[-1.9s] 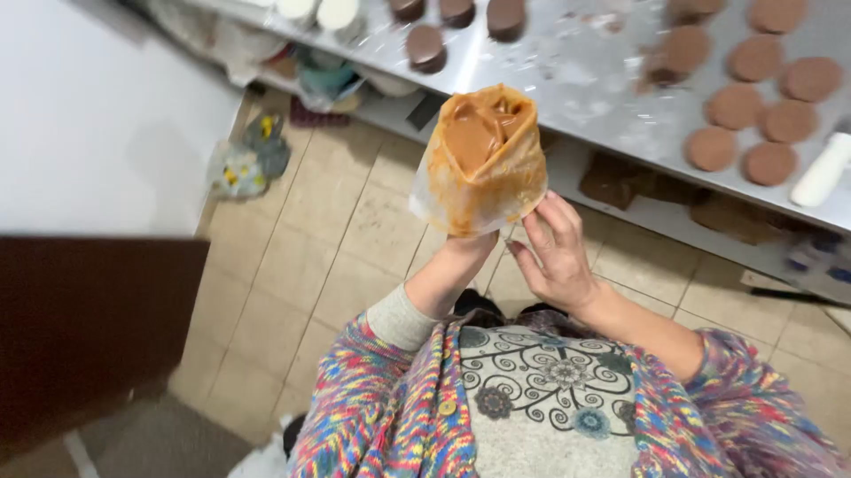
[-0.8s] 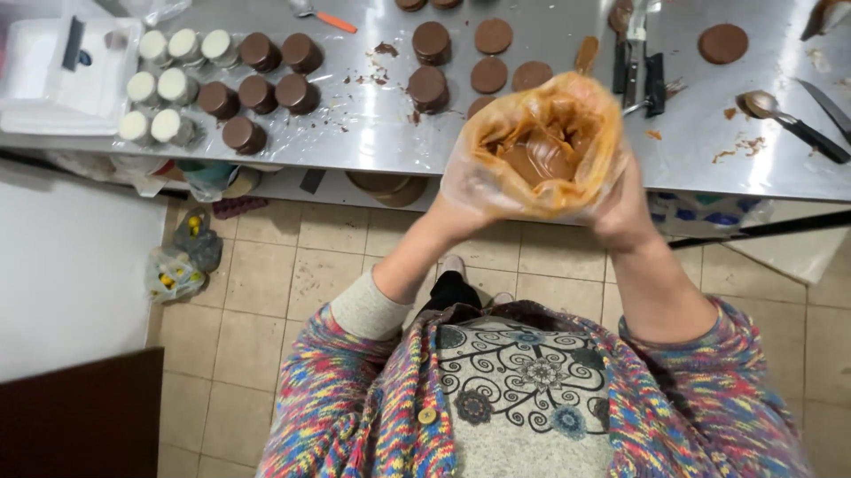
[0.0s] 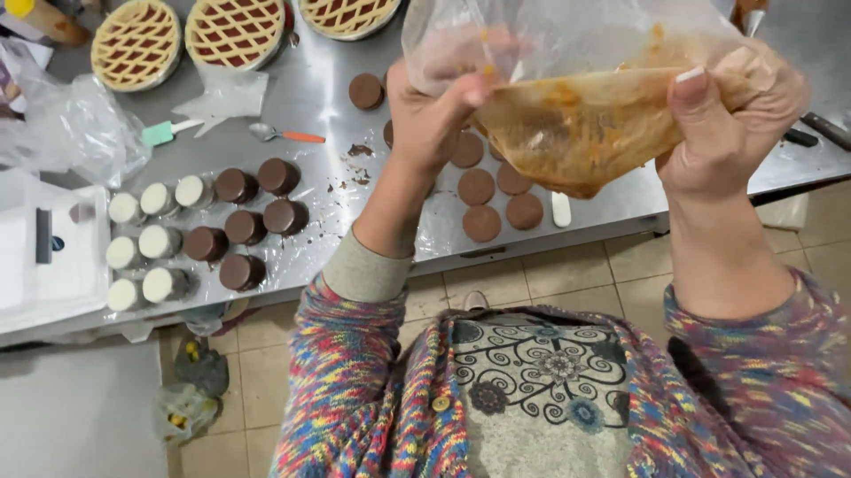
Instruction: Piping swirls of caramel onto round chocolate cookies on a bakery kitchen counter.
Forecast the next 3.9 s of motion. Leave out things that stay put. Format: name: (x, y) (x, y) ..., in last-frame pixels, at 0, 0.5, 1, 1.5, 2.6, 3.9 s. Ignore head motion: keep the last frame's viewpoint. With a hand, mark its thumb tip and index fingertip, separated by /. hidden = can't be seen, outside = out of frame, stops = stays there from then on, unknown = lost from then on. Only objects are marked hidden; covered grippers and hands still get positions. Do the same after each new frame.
caramel-filled piping bag: (585, 113) (597, 140) (623, 114) (680, 91) (620, 82) (661, 65)
round chocolate cookie: (463, 121) (463, 121) (463, 121) (463, 121) (458, 117) (541, 117)
left hand: (505, 91)/(508, 67) (602, 138)/(606, 122) (672, 98)/(677, 92) (762, 51)/(745, 72) (466, 134)/(447, 116) (491, 111)/(548, 104)
right hand: (689, 86)/(704, 115) (559, 114)/(591, 91) (617, 168)/(616, 90) (640, 157)/(620, 125) (580, 91)/(596, 93) (616, 59)/(627, 66)

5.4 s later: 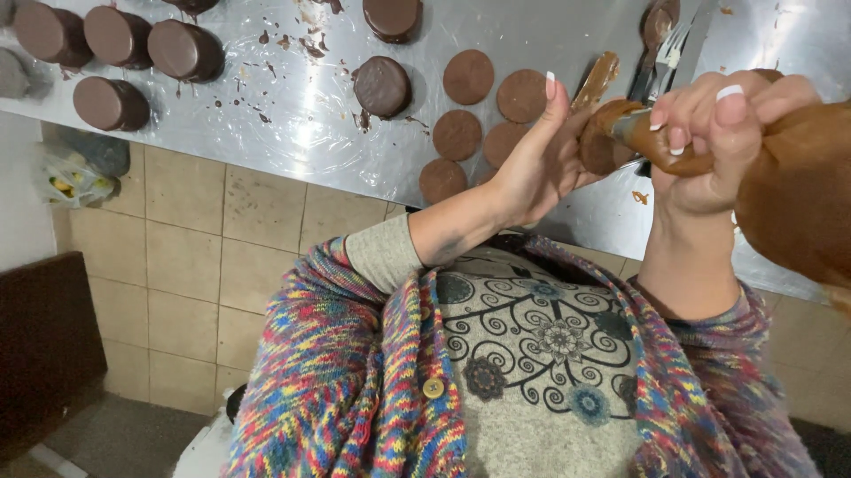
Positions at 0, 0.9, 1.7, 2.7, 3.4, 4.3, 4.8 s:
caramel-filled piping bag: (785, 179) (801, 187) (798, 166) (804, 160) (797, 107) (701, 104) (715, 128)
round chocolate cookie: (609, 138) (611, 121) (612, 128) (614, 125) (525, 34) (491, 5) (491, 5)
left hand: (548, 86)/(630, 102) (531, 73)/(627, 83) (546, 84)/(631, 88) (542, 81)/(628, 85) outside (684, 144)/(713, 86) (732, 145)/(726, 108)
right hand: (732, 104)/(748, 116) (743, 109)/(766, 123) (750, 69)/(774, 81) (774, 64)/(797, 80) (783, 36)/(784, 55) (609, 119)/(636, 75) (589, 150)/(630, 88)

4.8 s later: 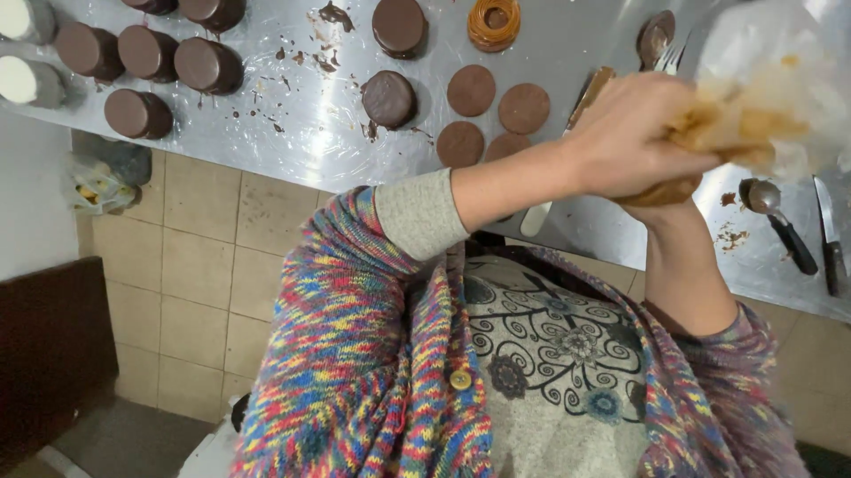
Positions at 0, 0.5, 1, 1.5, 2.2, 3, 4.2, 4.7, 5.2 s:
caramel-filled piping bag: (705, 139) (759, 151) (775, 148) (797, 177) (779, 195) (751, 196) (798, 180) (765, 187) (780, 189)
round chocolate cookie: (471, 89) (471, 89) (480, 95) (544, 121) (582, 155) (587, 156) (603, 146) (597, 140) (590, 135)
left hand: (718, 154)/(712, 120) (547, 84)/(526, 12) (477, 106)/(468, 54) (543, 110)/(549, 102) (548, 114)/(599, 111) (531, 108)/(603, 121) (533, 106)/(609, 115) (527, 98)/(605, 113) (516, 97)/(594, 104)
right hand: (586, 161)/(624, 102) (681, 101)/(730, 71) (721, 100)/(748, 103) (739, 113)/(755, 118) (711, 116)/(747, 130) (667, 116)/(709, 132) (769, 79)/(764, 103) (690, 116)/(722, 134) (725, 114)/(741, 135)

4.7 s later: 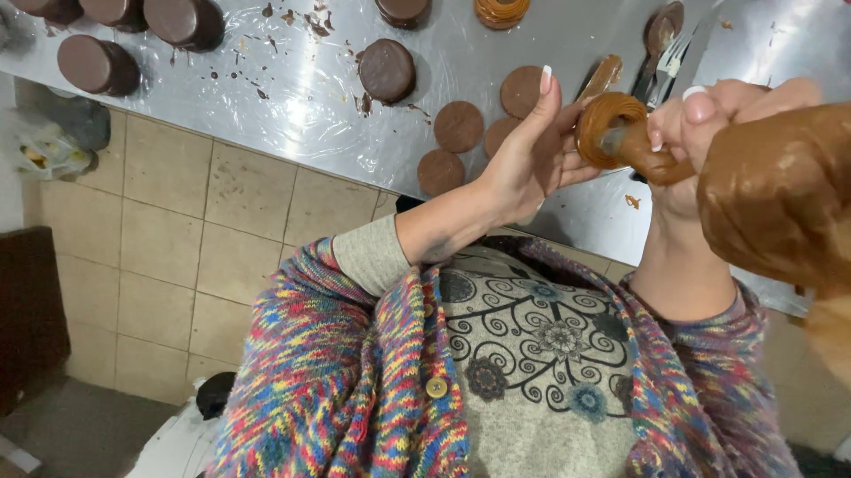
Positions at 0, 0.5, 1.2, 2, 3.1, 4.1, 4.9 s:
caramel-filled piping bag: (771, 189) (779, 192) (776, 155) (769, 163) (729, 160) (767, 194) (804, 209)
round chocolate cookie: (612, 130) (606, 125) (613, 132) (485, 66) (473, 63) stops
round chocolate cookie: (523, 90) (523, 90) (523, 90) (523, 90) (523, 90) (539, 108) (594, 133)
left hand: (540, 82)/(613, 104) (529, 80)/(603, 94) (546, 86)/(619, 100) (449, 21)/(499, 36) (710, 175)/(748, 120) (531, 111)/(546, 66) (586, 107)/(606, 100)
right hand: (704, 113)/(733, 133) (734, 113)/(746, 135) (749, 101)/(737, 112) (703, 112)/(735, 126) (600, 142)/(636, 113) (704, 151)/(730, 157) (752, 156)/(767, 161)

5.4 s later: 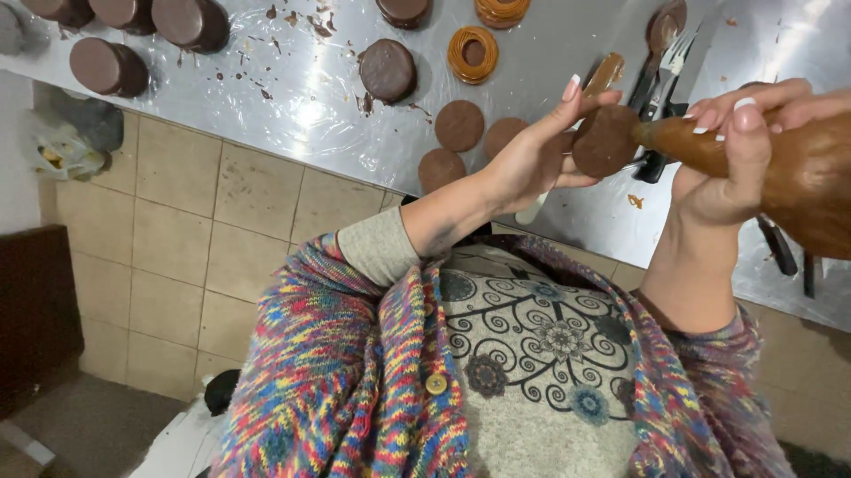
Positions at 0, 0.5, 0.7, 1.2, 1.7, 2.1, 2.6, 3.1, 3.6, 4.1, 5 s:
caramel-filled piping bag: (791, 179) (788, 174) (778, 171) (769, 200) (800, 176) (781, 178) (781, 201) (785, 167) (780, 180) (817, 213) (728, 150)
round chocolate cookie: (605, 141) (612, 142) (610, 141) (609, 126) (615, 134) (612, 135) (606, 125) (606, 137) (571, 86) (577, 30) (571, 28)
left hand: (564, 90)/(619, 94) (564, 86)/(625, 102) (557, 84)/(623, 104) (539, 74)/(610, 86) (549, 80)/(625, 94) (548, 82)/(623, 98) (535, 75)/(612, 87) (545, 86)/(614, 99) (526, 43)/(582, 59) (539, 5)/(550, 11) (717, 154)/(744, 78)
right hand: (747, 117)/(777, 125) (740, 100)/(763, 113) (712, 99)/(744, 117) (695, 127)/(734, 141) (784, 93)/(771, 117) (737, 81)/(733, 114) (721, 131)/(735, 141) (755, 82)/(753, 104) (773, 124)/(778, 148) (754, 172)/(775, 188) (627, 149)/(671, 102)

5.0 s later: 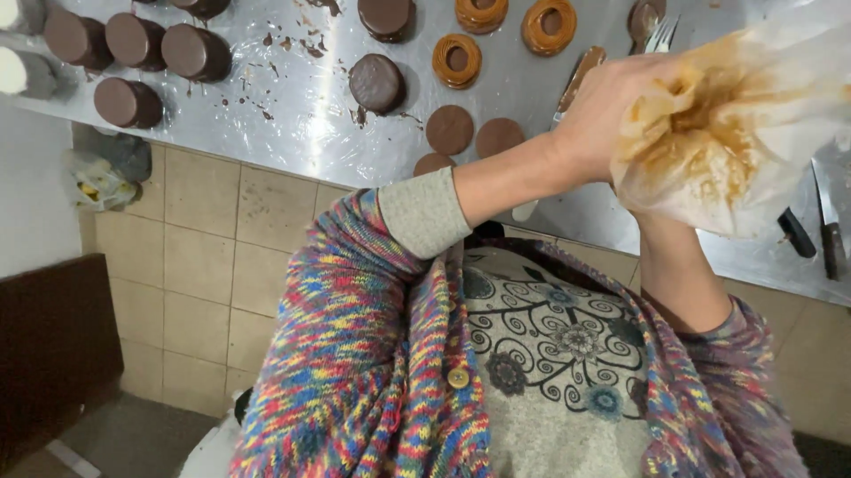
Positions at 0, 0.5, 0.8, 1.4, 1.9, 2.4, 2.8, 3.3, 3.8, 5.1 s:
caramel-filled piping bag: (711, 133) (723, 104) (744, 134) (777, 165) (804, 183) (808, 196) (793, 189) (782, 185) (771, 210) (772, 203)
round chocolate cookie: (449, 129) (449, 129) (449, 129) (454, 136) (529, 139) (581, 151) (586, 152) (589, 153) (583, 138) (575, 136)
left hand: (697, 137)/(714, 60) (667, 154)/(716, 14) (471, 152)/(465, 100) (450, 156)/(436, 107) (527, 137)/(536, 119) (546, 112)/(594, 106) (553, 109)/(606, 110) (540, 103)/(612, 114) (521, 92)/(595, 101) (512, 92)/(590, 98)
right hand: (614, 141)/(653, 90) (633, 93)/(636, 53) (683, 108)/(706, 97) (729, 133)/(744, 138) (718, 140)/(744, 145) (723, 131)/(759, 141) (725, 120)/(763, 132) (695, 110)/(733, 128) (668, 145)/(709, 157) (670, 131)/(716, 149)

